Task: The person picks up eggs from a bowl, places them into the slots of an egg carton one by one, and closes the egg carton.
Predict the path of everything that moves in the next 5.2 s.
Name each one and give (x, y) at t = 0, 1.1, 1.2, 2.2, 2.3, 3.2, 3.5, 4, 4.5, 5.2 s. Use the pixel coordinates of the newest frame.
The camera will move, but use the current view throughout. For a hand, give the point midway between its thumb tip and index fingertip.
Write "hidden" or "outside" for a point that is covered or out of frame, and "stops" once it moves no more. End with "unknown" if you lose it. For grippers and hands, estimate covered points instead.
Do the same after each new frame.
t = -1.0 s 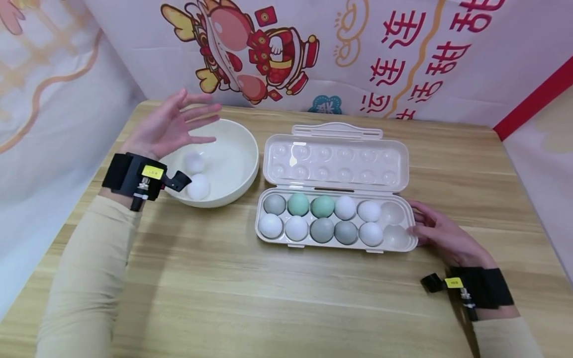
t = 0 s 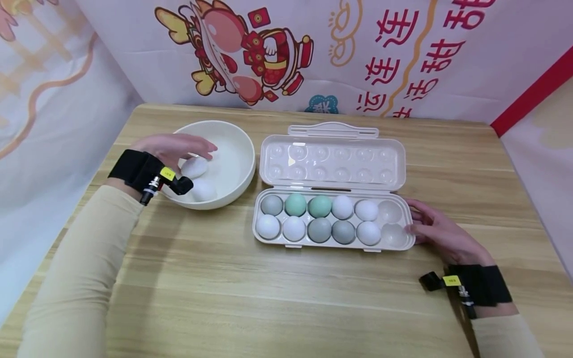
white egg: (194, 167) (199, 156) (203, 155) (252, 146) (260, 148) (360, 180) (391, 190) (403, 206) (398, 211) (391, 211)
left hand: (210, 152) (208, 157) (211, 155) (260, 148) (269, 152) (361, 185) (391, 195) (400, 210) stops

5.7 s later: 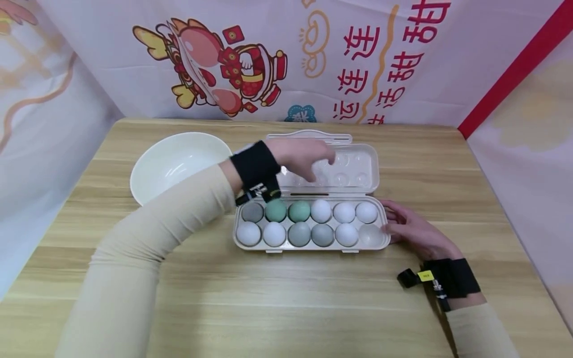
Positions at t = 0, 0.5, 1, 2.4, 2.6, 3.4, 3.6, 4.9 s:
white egg: (215, 184) (215, 184) (215, 184) (220, 179) (220, 179) (221, 180) (221, 180) (204, 174)
left hand: (319, 173) (259, 152) (226, 159) (219, 184) (220, 185) (221, 185) (221, 185) (203, 179)

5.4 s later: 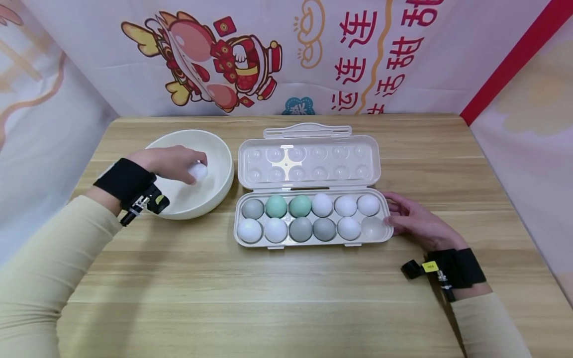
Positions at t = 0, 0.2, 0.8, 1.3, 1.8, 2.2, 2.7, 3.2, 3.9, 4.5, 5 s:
white egg: (198, 171) (199, 170) (208, 166) (219, 162) (228, 159) (234, 157) (244, 156) (258, 159) (273, 154) (287, 157) (297, 160)
left hand: (198, 177) (199, 176) (207, 171) (219, 167) (227, 165) (234, 162) (244, 161) (257, 164) (271, 160) (286, 162) (295, 164)

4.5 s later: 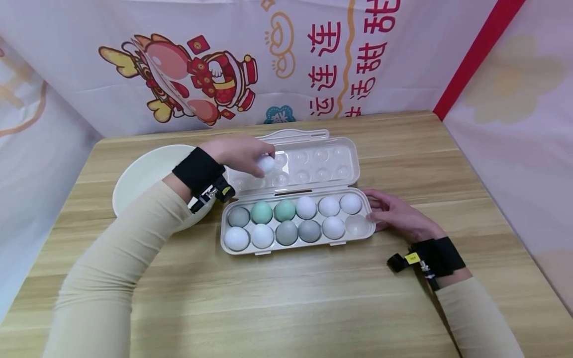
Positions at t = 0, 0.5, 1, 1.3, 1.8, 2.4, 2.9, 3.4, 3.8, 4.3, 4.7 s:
white egg: (266, 163) (275, 165) (282, 162) (293, 163) (305, 164) (326, 176) (337, 183) (346, 195) (357, 204) (359, 219) (358, 225)
left hand: (265, 168) (273, 170) (282, 167) (291, 167) (303, 170) (320, 180) (330, 188) (340, 199) (354, 208) (357, 223) (357, 229)

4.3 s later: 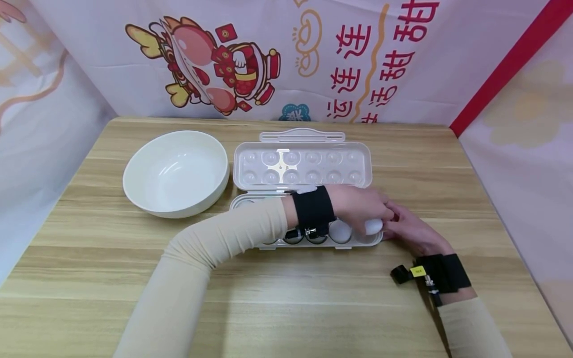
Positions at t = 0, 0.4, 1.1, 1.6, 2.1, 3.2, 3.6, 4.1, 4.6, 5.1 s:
white egg: (372, 225) (369, 230) (367, 233) (358, 230) stops
left hand: (369, 228) (368, 234) (373, 231) (356, 217) (297, 196) (238, 207) (238, 198) (239, 197) (242, 202) (247, 219)

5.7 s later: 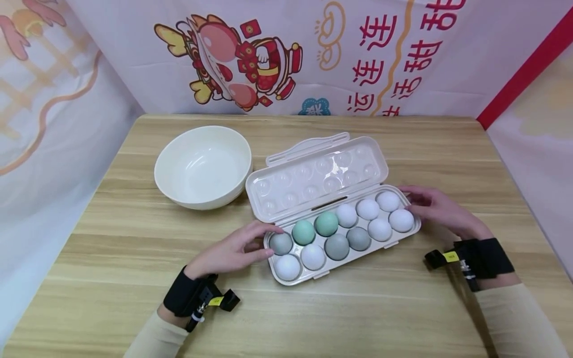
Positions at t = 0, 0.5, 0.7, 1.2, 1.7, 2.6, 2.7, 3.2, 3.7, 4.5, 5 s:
plastic egg carton with hinged lid: (328, 204) (326, 213) (324, 215) (313, 223) (306, 226) (289, 224) (286, 224) (280, 227) (280, 227) (283, 223) (283, 223)
left hand: (274, 243) (275, 267) (276, 278) (274, 296) (277, 309) (276, 319) (274, 319) (264, 306) (221, 254) (218, 204) (228, 200)
right hand: (394, 199) (391, 197) (388, 194) (370, 186) (353, 178) (326, 169) (324, 168) (327, 166) (341, 178) (343, 217) (345, 216)

